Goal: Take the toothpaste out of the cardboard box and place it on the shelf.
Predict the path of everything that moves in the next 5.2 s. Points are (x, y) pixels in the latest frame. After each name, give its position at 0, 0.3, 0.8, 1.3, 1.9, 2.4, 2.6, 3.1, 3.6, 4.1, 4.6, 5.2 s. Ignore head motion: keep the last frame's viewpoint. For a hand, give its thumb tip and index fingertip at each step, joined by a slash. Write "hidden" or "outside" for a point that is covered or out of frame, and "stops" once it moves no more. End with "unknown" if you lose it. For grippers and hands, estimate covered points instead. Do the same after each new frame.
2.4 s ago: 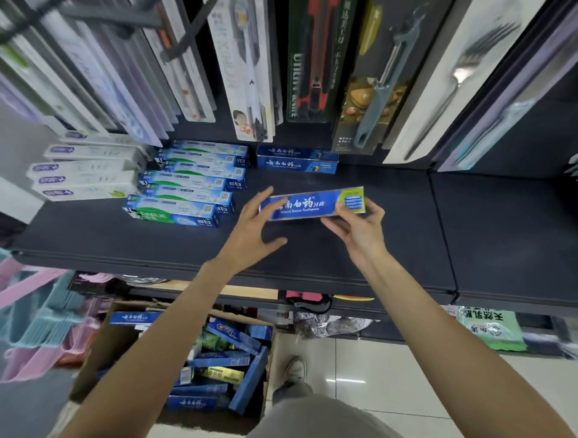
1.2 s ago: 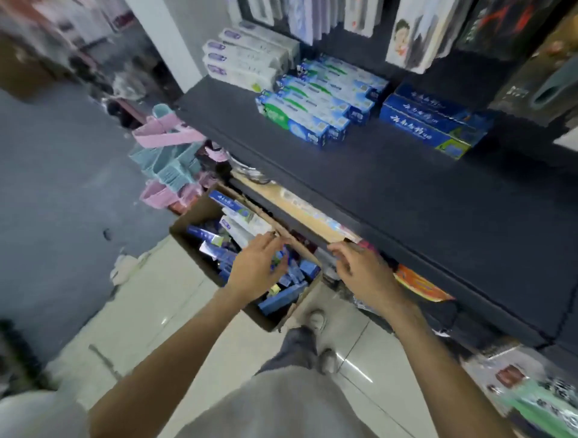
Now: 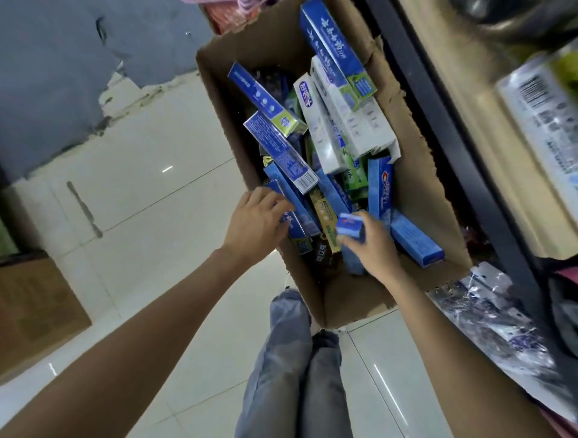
light blue Crest toothpaste box: (351, 239) (373, 232) (387, 227) (463, 243) hidden hidden hidden hidden hidden hidden hidden hidden
light blue Crest toothpaste box: (332, 192) (332, 192) (341, 216) (352, 208) hidden hidden hidden hidden hidden hidden hidden hidden
left hand: (283, 218)/(287, 206) (290, 206)/(306, 190) (329, 202)/(341, 185) (341, 214)/(323, 184) unknown
right hand: (337, 236)/(345, 219) (365, 216)/(381, 208) (383, 212)/(398, 204) (476, 234)/(510, 224) unknown

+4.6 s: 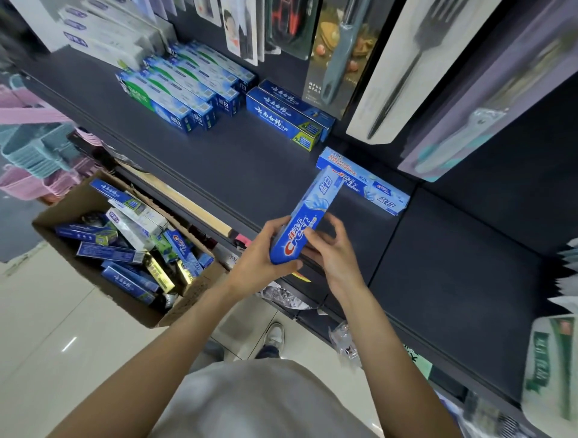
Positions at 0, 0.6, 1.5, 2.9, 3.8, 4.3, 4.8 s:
light blue Crest toothpaste box: (307, 215) (358, 192) hidden hidden (370, 180) stops
light blue Crest toothpaste box: (182, 250) (182, 250) (182, 250) (167, 260) (145, 254) (325, 211) (367, 203)
dark blue Yunnan Baiyao toothpaste box: (110, 253) (110, 253) (110, 253) (109, 253) (48, 248) (168, 218) (224, 195)
left hand: (301, 262)/(292, 221) (318, 184)/(320, 160) (79, 302)/(85, 292) (115, 257)/(119, 249) (68, 244)/(77, 238) (179, 211)/(185, 214) (219, 204)/(222, 178)
right hand: (304, 231)/(316, 215) (382, 213)/(397, 202) (143, 285)/(143, 277) (157, 261)/(170, 256) (139, 264)/(154, 248) (333, 234)/(342, 214) (270, 204)/(273, 166)

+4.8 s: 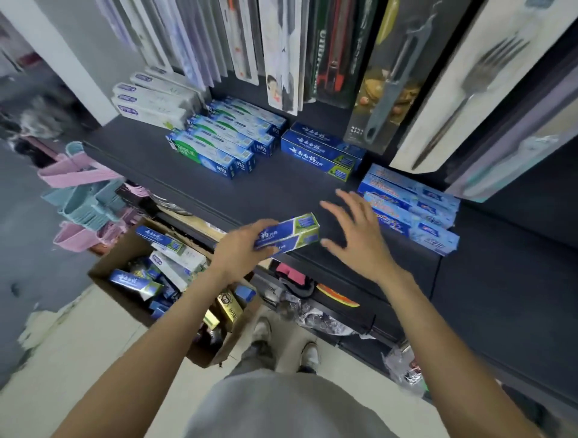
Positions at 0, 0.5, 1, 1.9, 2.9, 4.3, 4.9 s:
dark blue Yunnan Baiyao toothpaste box: (284, 236) (305, 163) (311, 165) stops
light blue Crest toothpaste box: (244, 293) (244, 293) (244, 293) (230, 290) (222, 293) (342, 256) (400, 238)
gold toothpaste box: (210, 318) (210, 318) (210, 318) (210, 318) (204, 309) (219, 254) (270, 259)
left hand: (275, 243)/(274, 219) (234, 189)/(232, 159) (205, 219)/(207, 207) (165, 331)/(162, 321) (196, 311)/(186, 308) (210, 259)/(208, 258) (291, 263)/(275, 262)
right hand: (323, 239)/(322, 203) (334, 183)/(331, 164) (246, 227)/(244, 222) (231, 305)/(227, 296) (221, 296)/(217, 285) (342, 256)/(387, 227) (433, 266)/(450, 251)

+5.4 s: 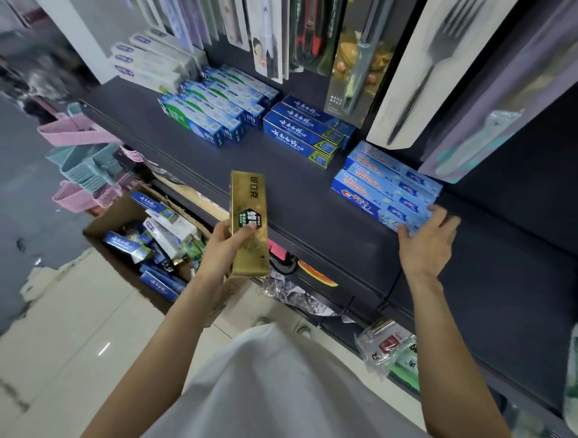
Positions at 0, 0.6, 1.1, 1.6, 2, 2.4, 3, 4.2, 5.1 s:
gold toothpaste box: (249, 223) (267, 218) (464, 292) (480, 210) stops
light blue Crest toothpaste box: (165, 277) (165, 277) (165, 277) (165, 277) (165, 277) (165, 277) (165, 277) (169, 279) (150, 222)
dark blue Yunnan Baiyao toothpaste box: (159, 286) (159, 286) (159, 286) (159, 286) (159, 286) (159, 286) (159, 286) (163, 290) (90, 222)
left hand: (254, 222)/(244, 220) (264, 220)/(266, 202) (348, 264)/(351, 239) (365, 267)/(359, 234) (360, 267)/(357, 240) (236, 290)/(234, 282) (118, 296)/(108, 291) (136, 281)/(120, 272) (85, 218)/(108, 220)
right hand: (401, 227)/(430, 213) (289, 230)/(315, 207) (461, 326)/(487, 296) (502, 242)/(500, 212) (442, 252)/(451, 224) (302, 287)/(292, 281) (160, 281)/(159, 268) (154, 295)/(163, 271) (142, 204)/(138, 215)

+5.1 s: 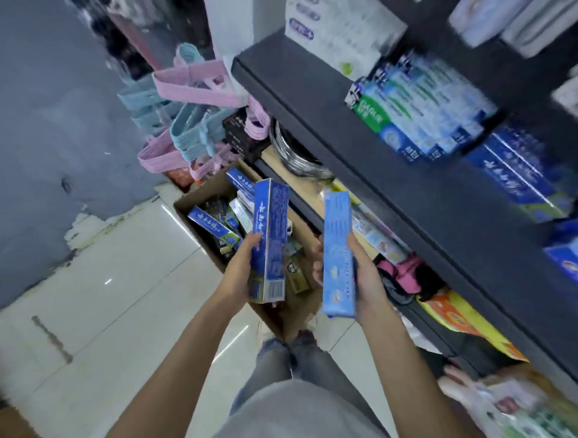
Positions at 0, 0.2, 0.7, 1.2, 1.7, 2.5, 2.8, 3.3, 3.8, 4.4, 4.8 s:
light blue Crest toothpaste box: (339, 254) (388, 270) (514, 302) outside stops
dark blue Yunnan Baiyao toothpaste box: (269, 240) (304, 234) (414, 243) (475, 281) (514, 297) (504, 188) (513, 191) stops
dark blue Yunnan Baiyao toothpaste box: (241, 182) (241, 182) (241, 182) (241, 182) (241, 182) (241, 182) (241, 182) (241, 182) (244, 183) (254, 212) (303, 223)
dark blue Yunnan Baiyao toothpaste box: (214, 227) (214, 227) (214, 227) (214, 227) (214, 227) (214, 227) (214, 227) (214, 227) (211, 223) (225, 228) (251, 208)
left hand: (261, 233)/(276, 234) (304, 232)/(313, 233) (436, 249)/(420, 233) (513, 294)/(477, 277) (569, 321)/(522, 288) (429, 245)/(424, 210) (397, 264)/(391, 252) (230, 278)/(223, 273) (233, 227)/(204, 225) (238, 231)/(230, 228) (252, 217)/(242, 215)
right hand: (347, 237)/(320, 240) (401, 272)/(371, 249) (502, 309)/(526, 276) outside outside (549, 227)/(546, 203) (452, 254)/(439, 243) (295, 254)/(285, 247) (253, 201)/(246, 188) (254, 217)/(255, 194) (305, 229)/(305, 208)

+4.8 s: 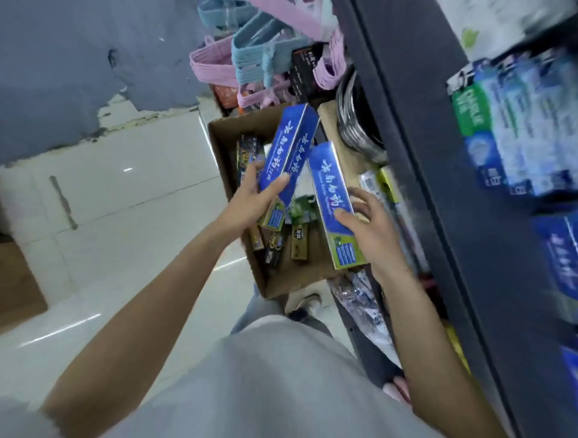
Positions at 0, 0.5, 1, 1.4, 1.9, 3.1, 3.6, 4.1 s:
dark blue Yunnan Baiyao toothpaste box: (335, 205) (537, 303) outside outside outside outside hidden hidden
dark blue Yunnan Baiyao toothpaste box: (286, 165) (435, 242) (486, 268) (528, 262) (513, 262) (525, 267) (525, 267) hidden
left hand: (285, 177)/(274, 170) (448, 276)/(430, 240) (492, 294)/(514, 255) (530, 258)/(569, 225) (502, 263)/(536, 219) (479, 275)/(481, 250) (236, 239)/(240, 228) (221, 173)/(210, 153)
right hand: (334, 213)/(344, 191) (522, 339)/(559, 317) outside (564, 321)/outside (545, 322)/(577, 308) (506, 312)/(504, 295) (305, 267)/(301, 253) (283, 199)/(288, 184)

